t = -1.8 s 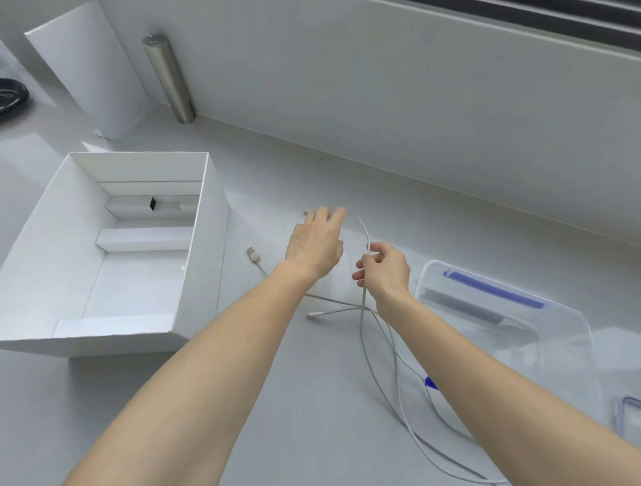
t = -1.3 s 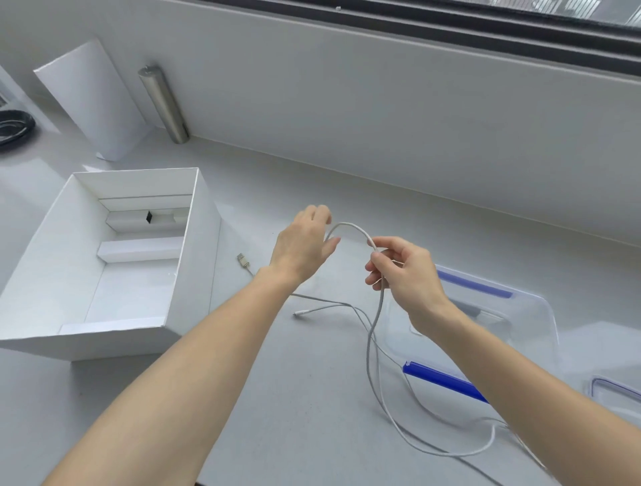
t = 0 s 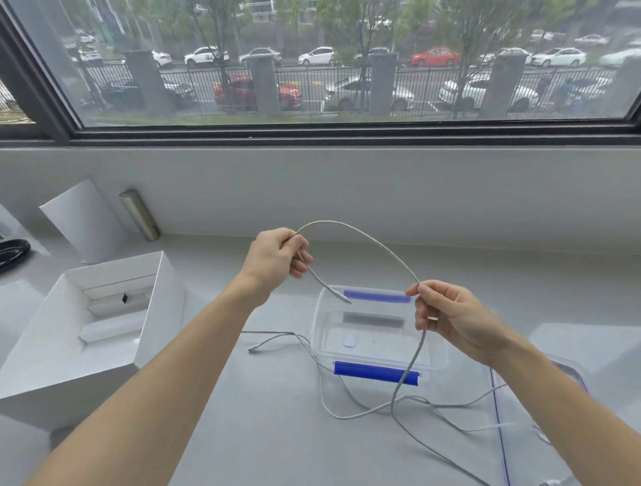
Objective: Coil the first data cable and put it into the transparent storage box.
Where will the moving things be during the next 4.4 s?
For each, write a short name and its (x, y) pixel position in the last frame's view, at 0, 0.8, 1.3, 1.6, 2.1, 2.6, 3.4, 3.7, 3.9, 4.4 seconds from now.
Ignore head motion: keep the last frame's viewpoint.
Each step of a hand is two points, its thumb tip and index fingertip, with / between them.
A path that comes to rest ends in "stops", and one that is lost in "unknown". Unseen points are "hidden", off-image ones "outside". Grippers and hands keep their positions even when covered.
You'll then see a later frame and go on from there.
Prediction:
round white data cable: (419, 351) (399, 336) (421, 331) (456, 324) (449, 306) (468, 292) (431, 295) (436, 289) (444, 285) (439, 297)
left hand: (295, 240)/(305, 250) (366, 277)/(366, 270) (407, 285)/(414, 290) (452, 328)/(455, 341) (421, 324)/(411, 352) (388, 310)/(384, 325) (415, 242)/(428, 241) (434, 249)/(435, 256) (443, 251)/(444, 267) (439, 251)/(436, 268)
right hand: (420, 289)/(404, 298) (412, 278)/(394, 272) (434, 266)/(419, 271) (466, 258)/(452, 261) (490, 242)/(486, 244) (537, 225)/(535, 230) (473, 261)/(456, 267) (453, 264)/(439, 270) (447, 263)/(427, 269) (441, 261)/(443, 279)

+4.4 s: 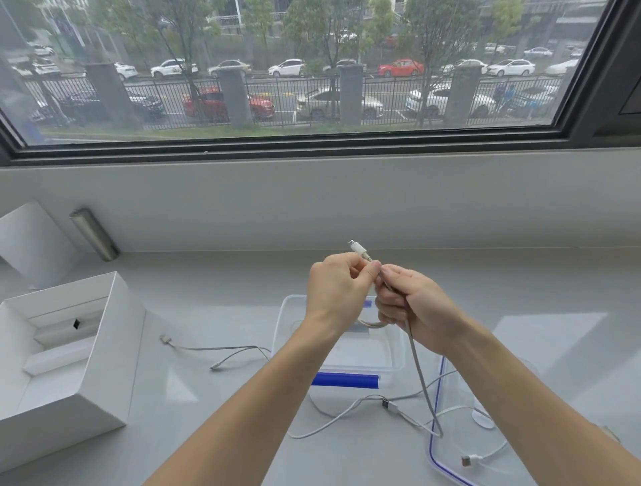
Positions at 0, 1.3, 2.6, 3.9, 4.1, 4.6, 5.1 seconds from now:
round white data cable: (379, 301) (372, 296) (353, 290) (363, 290) (367, 272) (371, 267) (344, 285)
left hand: (376, 257)/(376, 274) (297, 334)/(294, 350) (326, 267)/(329, 267) (367, 263)/(362, 274) (354, 295)/(362, 293) (368, 338)/(378, 327) (320, 305)/(338, 319)
right hand: (381, 266)/(380, 284) (404, 243)/(403, 257) (382, 262)/(376, 279) (372, 259)/(367, 278) (395, 243)/(388, 259) (398, 242)/(392, 252) (377, 253)/(378, 270)

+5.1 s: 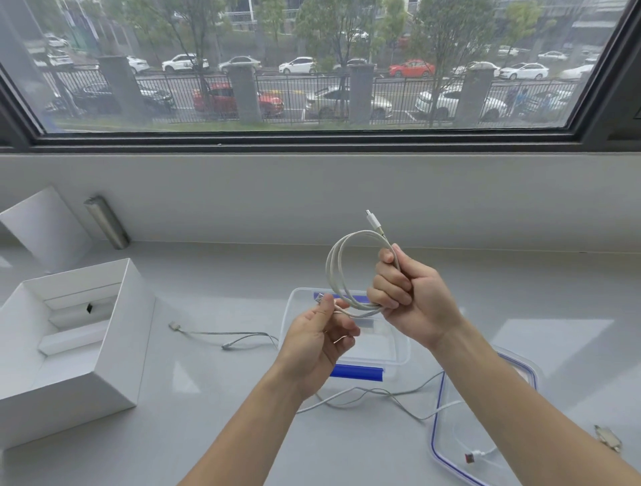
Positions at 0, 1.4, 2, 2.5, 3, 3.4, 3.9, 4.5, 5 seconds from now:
round white data cable: (356, 276) (343, 283) (348, 282) (355, 284) (368, 294) (364, 284) (367, 300) (351, 313) (340, 322)
left hand: (331, 294)/(348, 309) (322, 284)/(321, 264) (320, 276)/(322, 253) (328, 272)/(332, 251) (347, 270)/(353, 255) (336, 260)/(337, 247) (346, 287)/(353, 282) (331, 295)/(337, 290) (327, 306)/(328, 306)
right hand: (389, 246)/(390, 261) (373, 258)/(355, 267) (378, 273)/(357, 272) (373, 280)/(354, 274) (366, 284)/(342, 283) (384, 274)/(360, 279) (390, 277)/(390, 302) (367, 299)/(365, 312) (356, 316)/(358, 321)

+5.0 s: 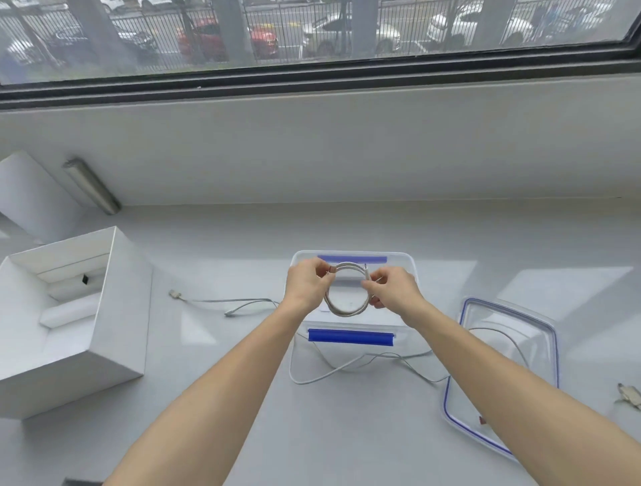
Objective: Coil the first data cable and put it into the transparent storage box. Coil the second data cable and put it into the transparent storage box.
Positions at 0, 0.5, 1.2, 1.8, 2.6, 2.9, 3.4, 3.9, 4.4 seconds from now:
round white data cable: (347, 289) (333, 308) (327, 312) stops
flat off-white data cable: (335, 368) (335, 368) (335, 368) (335, 368) (335, 368) (335, 368) (227, 301) (235, 303) (283, 342)
left hand: (332, 271)/(333, 271) (311, 291)/(314, 292) (308, 290)/(309, 292) (263, 296)/(266, 300) (204, 345)/(211, 334) (217, 322)/(222, 309) (194, 306)/(204, 294) (191, 297)/(198, 298) (180, 286)/(187, 284)
right hand: (364, 281)/(366, 286) (343, 301)/(349, 306) (340, 302)/(347, 305) (288, 309)/(298, 304) (279, 361)/(288, 357) (270, 352)/(274, 349) (251, 321)/(246, 314) (254, 301)/(255, 303) (239, 299)/(247, 304)

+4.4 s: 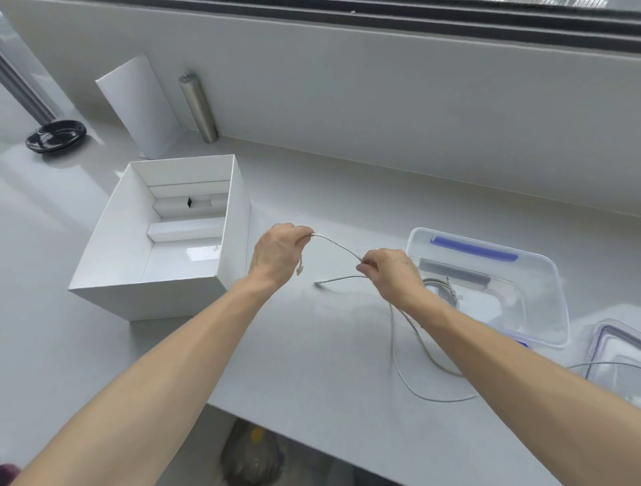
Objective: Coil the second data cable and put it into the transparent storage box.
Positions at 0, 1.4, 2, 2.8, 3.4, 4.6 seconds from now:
flat off-white data cable: (409, 321) outside outside outside outside outside
left hand: (306, 233)/(309, 233) outside outside (569, 223)/(566, 245) outside outside/(616, 288)
right hand: (360, 262)/(364, 269) outside outside outside outside outside

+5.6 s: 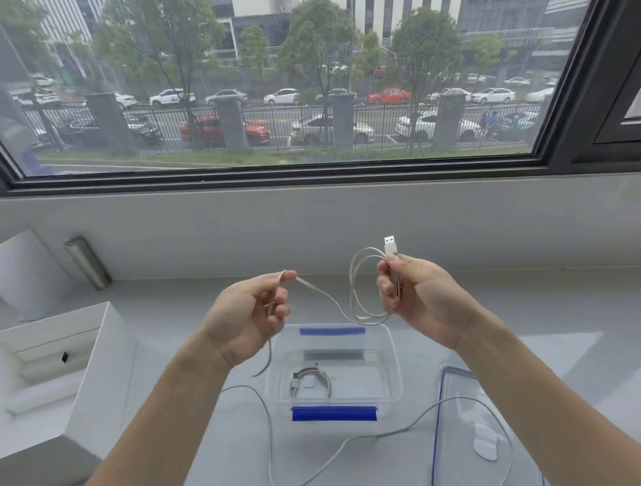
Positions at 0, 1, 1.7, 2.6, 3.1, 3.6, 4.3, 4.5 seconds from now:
flat off-white data cable: (359, 296) (363, 297) (369, 290) (356, 310) (361, 303) (363, 311) (360, 301) (354, 306)
left hand: (282, 280)/(298, 276) (368, 281)/(381, 280) (329, 363)/(332, 369) (351, 299)/(357, 297) (335, 280)/(356, 286) (362, 297)/(354, 286) (274, 250)/(278, 246) (270, 258)/(256, 261)
right hand: (386, 256)/(382, 270) (366, 266)/(355, 277) (393, 250)/(392, 262) (371, 270)/(367, 286) (378, 267)/(372, 281) (376, 274)/(371, 287) (385, 273)/(378, 284) (373, 272)/(367, 285)

